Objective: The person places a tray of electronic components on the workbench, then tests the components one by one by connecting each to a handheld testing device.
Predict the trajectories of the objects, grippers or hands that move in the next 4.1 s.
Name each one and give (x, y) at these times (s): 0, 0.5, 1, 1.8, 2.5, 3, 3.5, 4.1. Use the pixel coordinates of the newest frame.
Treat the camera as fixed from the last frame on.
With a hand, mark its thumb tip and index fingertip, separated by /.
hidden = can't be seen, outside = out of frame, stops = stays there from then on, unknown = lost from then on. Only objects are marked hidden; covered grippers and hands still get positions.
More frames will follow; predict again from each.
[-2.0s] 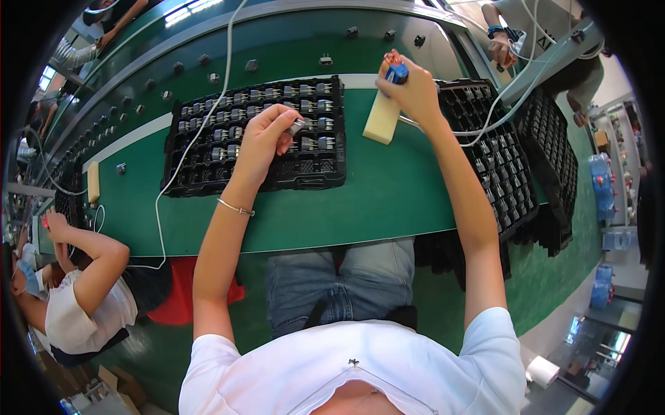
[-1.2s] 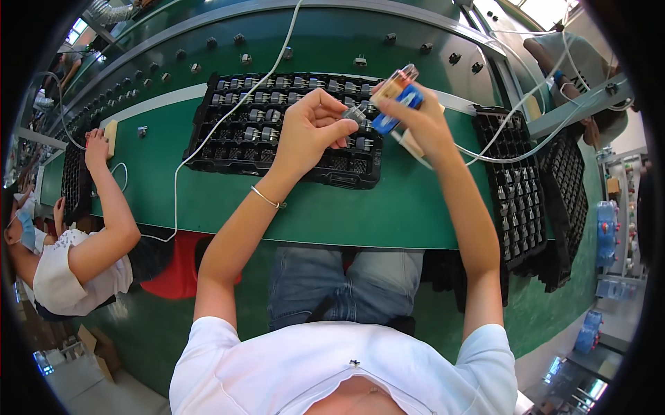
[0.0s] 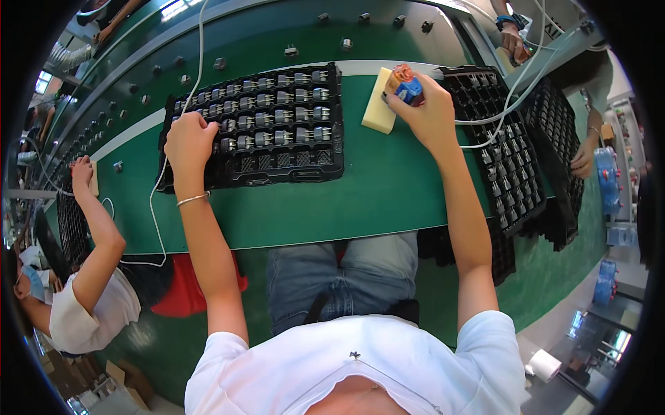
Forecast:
blue and orange handheld tester: (405, 86) (407, 84) (405, 84) (398, 76) (393, 83) (397, 80) (395, 81) (388, 71)
left hand: (213, 122)/(199, 131) (283, 112)/(283, 114) (290, 113)/(293, 115) (284, 110)/(298, 105) stops
right hand: (391, 98)/(405, 74) (391, 95)/(405, 78) (389, 96)/(404, 82) (384, 92)/(402, 80) (384, 92)/(403, 87) (383, 97)/(405, 94) (383, 99)/(403, 95) (378, 87)/(398, 84)

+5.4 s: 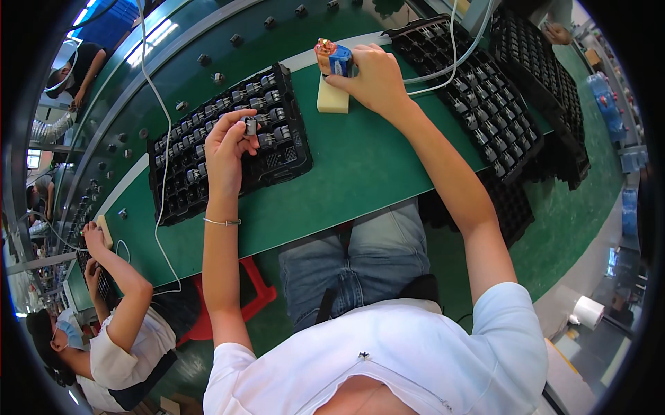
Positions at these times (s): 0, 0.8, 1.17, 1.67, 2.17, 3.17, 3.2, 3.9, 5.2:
blue and orange handheld tester: (335, 59) (339, 57) (328, 45) (300, 19) (303, 18) (258, 92) (255, 91) (256, 90) (288, 92)
white plug-in cable: (453, 76) (450, 72) (433, 65) (393, 37) (402, 32) (355, 70) (353, 67) (330, 89) (376, 79)
small gray pronged component: (249, 127) (254, 123) (258, 126) (268, 126) (268, 118) hidden hidden hidden hidden
left hand: (241, 122)/(253, 112) (244, 119)/(256, 110) (249, 124)/(260, 117) (264, 121)/(267, 114) (264, 118)/(270, 112) (278, 113)/(281, 112) (272, 111)/(276, 109) (266, 108)/(275, 112) (267, 133)/(266, 103)
right hand: (330, 79)/(354, 71) (333, 78)/(356, 70) (319, 64)/(337, 51) (300, 31)/(310, 21) (301, 31)/(311, 22) (291, 117)/(291, 101) (292, 115)/(293, 101) (290, 103)/(292, 100) (280, 118)/(290, 97)

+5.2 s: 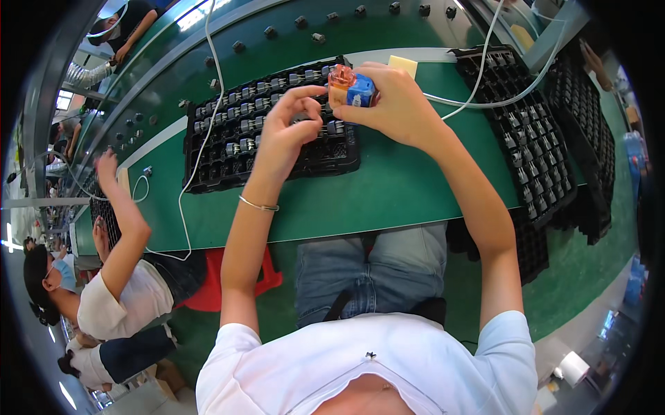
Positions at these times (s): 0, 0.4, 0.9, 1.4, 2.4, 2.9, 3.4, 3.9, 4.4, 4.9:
blue and orange handheld tester: (351, 88) (351, 88) (353, 86) (352, 88) (324, 100) (299, 86) (305, 89) (345, 100) (436, 69) (412, 73)
white plug-in cable: (464, 106) (484, 121) (462, 111) (452, 118) (457, 115) (537, 80) (553, 122) (543, 125) stops
small gray pronged component: hidden (300, 120) (323, 107) (327, 108) hidden hidden hidden hidden hidden hidden
left hand: (320, 124)/(325, 94) (290, 97)/(318, 104) (310, 104)/(320, 97) (324, 110)/(326, 107) (321, 119)/(325, 119) (297, 102)/(308, 100) (304, 105)/(314, 106) (334, 123)/(331, 109) (272, 102)/(256, 117) (228, 148)/(212, 159)
right hand: (338, 113)/(351, 93) (339, 106)/(360, 94) (337, 100)/(344, 93) (339, 93)/(338, 93) (339, 137)/(360, 127) (449, 51)/(455, 52) (465, 76)/(473, 63) (324, 120)/(319, 101) (416, 67)/(427, 58) (396, 85)/(409, 68)

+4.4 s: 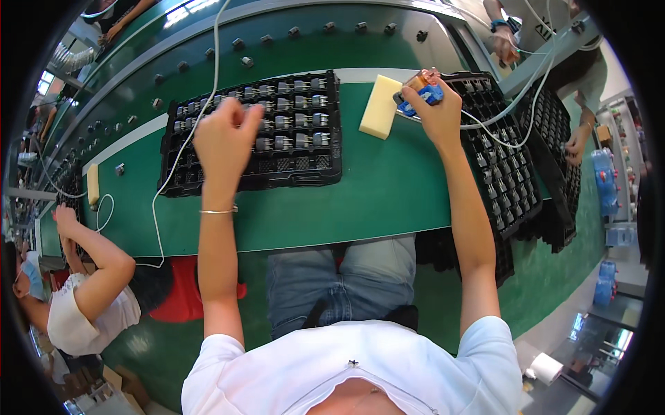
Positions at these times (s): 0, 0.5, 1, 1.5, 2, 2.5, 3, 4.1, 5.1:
blue and orange handheld tester: (421, 92) (397, 94) (396, 93) (397, 92) (386, 44) (370, 33) (374, 97) (398, 94) (397, 83)
small gray pronged component: hidden hidden hidden (294, 116) (322, 102) (323, 95) (352, 109) hidden hidden
left hand: (261, 108)/(242, 122) (207, 151)/(189, 162) (211, 145)/(197, 153) (286, 104)/(285, 110) (316, 90)/(323, 97) (323, 92)/(324, 92) (354, 113)/(343, 114) (231, 119)/(220, 122) (313, 102)/(331, 98)
right hand: (403, 89)/(413, 81) (381, 103)/(394, 89) (378, 103)/(393, 89) (379, 102)/(394, 91) (368, 55)/(383, 46) (357, 41)/(369, 35) (372, 86)/(359, 88) (382, 106)/(395, 88) (378, 93)/(389, 79)

